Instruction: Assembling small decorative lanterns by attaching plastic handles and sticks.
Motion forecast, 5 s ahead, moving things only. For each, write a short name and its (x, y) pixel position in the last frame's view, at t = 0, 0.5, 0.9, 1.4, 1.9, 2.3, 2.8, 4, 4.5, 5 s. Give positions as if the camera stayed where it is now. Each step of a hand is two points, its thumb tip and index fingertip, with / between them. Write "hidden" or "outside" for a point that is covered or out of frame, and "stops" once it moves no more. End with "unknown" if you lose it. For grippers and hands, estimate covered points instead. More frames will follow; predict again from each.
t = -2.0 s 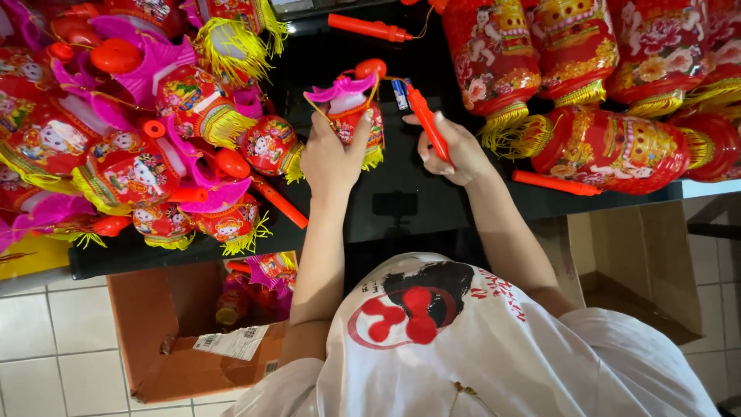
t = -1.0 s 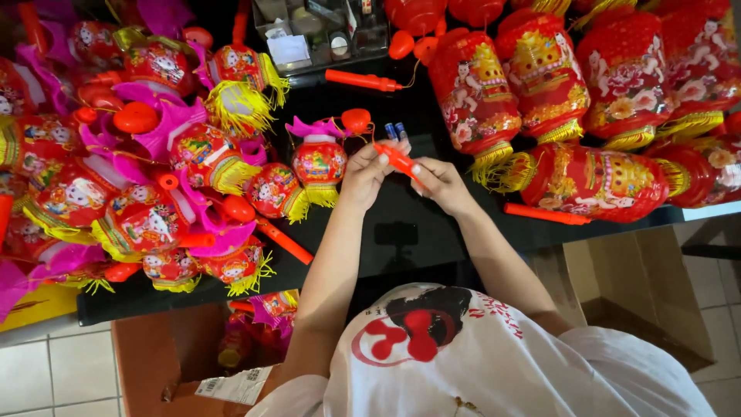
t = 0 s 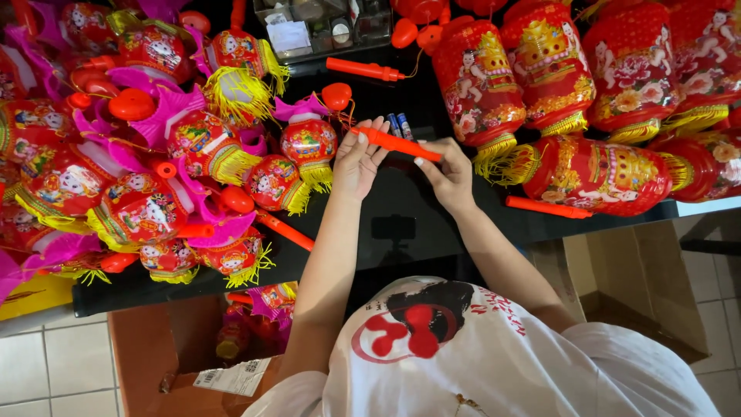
red plastic handle tube: (408, 147) (406, 148) (405, 148) (411, 127) (367, 139) (371, 141) (376, 141) (379, 148) stops
blue and silver battery: (394, 125) (394, 125) (394, 125) (394, 125) (394, 125) (396, 135) (393, 151) (411, 127) (411, 129) (402, 131)
left hand: (364, 135)/(369, 121) (364, 135)/(370, 121) (362, 134)/(368, 121) (352, 129)/(370, 127) (344, 129)/(360, 135) (356, 130)/(364, 139) (362, 131)/(370, 139) (366, 135)/(374, 139) stops
right hand: (417, 158)/(420, 141) (421, 161)/(418, 142) (417, 160)/(414, 142) (418, 148)/(420, 134) (391, 143)/(403, 127) (405, 134)/(409, 131) (410, 140)/(406, 135) (404, 139)/(419, 113) (405, 135)/(423, 116) (400, 137)/(411, 119)

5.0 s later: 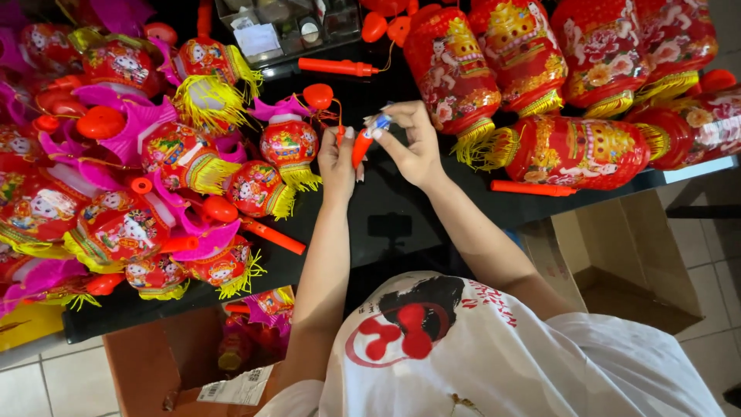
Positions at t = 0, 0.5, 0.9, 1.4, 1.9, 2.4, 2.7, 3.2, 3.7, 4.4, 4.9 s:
red plastic handle tube: (361, 146) (357, 144) (358, 146) (361, 149) (373, 136) (383, 134) stops
red handle cap with cord: (340, 133) (336, 131) (339, 132) (342, 133) (346, 129) (338, 114) (348, 112) (351, 115) (347, 117) (356, 119) (360, 117)
blue and silver battery: hidden (387, 111) (390, 112) (374, 131) (377, 113) (355, 119) hidden hidden hidden hidden hidden
left hand: (347, 132)/(355, 136) (343, 129)/(353, 135) (345, 130)/(354, 136) (347, 132)/(355, 136) (352, 129)/(362, 130) (331, 114)/(342, 105) (351, 116)/(350, 105) (359, 120)/(353, 102) (356, 123)/(351, 106) (365, 128)/(360, 106) (370, 129)/(365, 108)
right hand: (376, 131)/(385, 112) (372, 124)/(379, 103) (391, 122)/(394, 87) (370, 141)/(375, 122) (371, 146)/(369, 134) (382, 144)/(382, 133) (386, 142)/(386, 128) (386, 140)/(383, 128) (381, 142)/(382, 132) (376, 144)/(378, 129) (375, 145)/(382, 133)

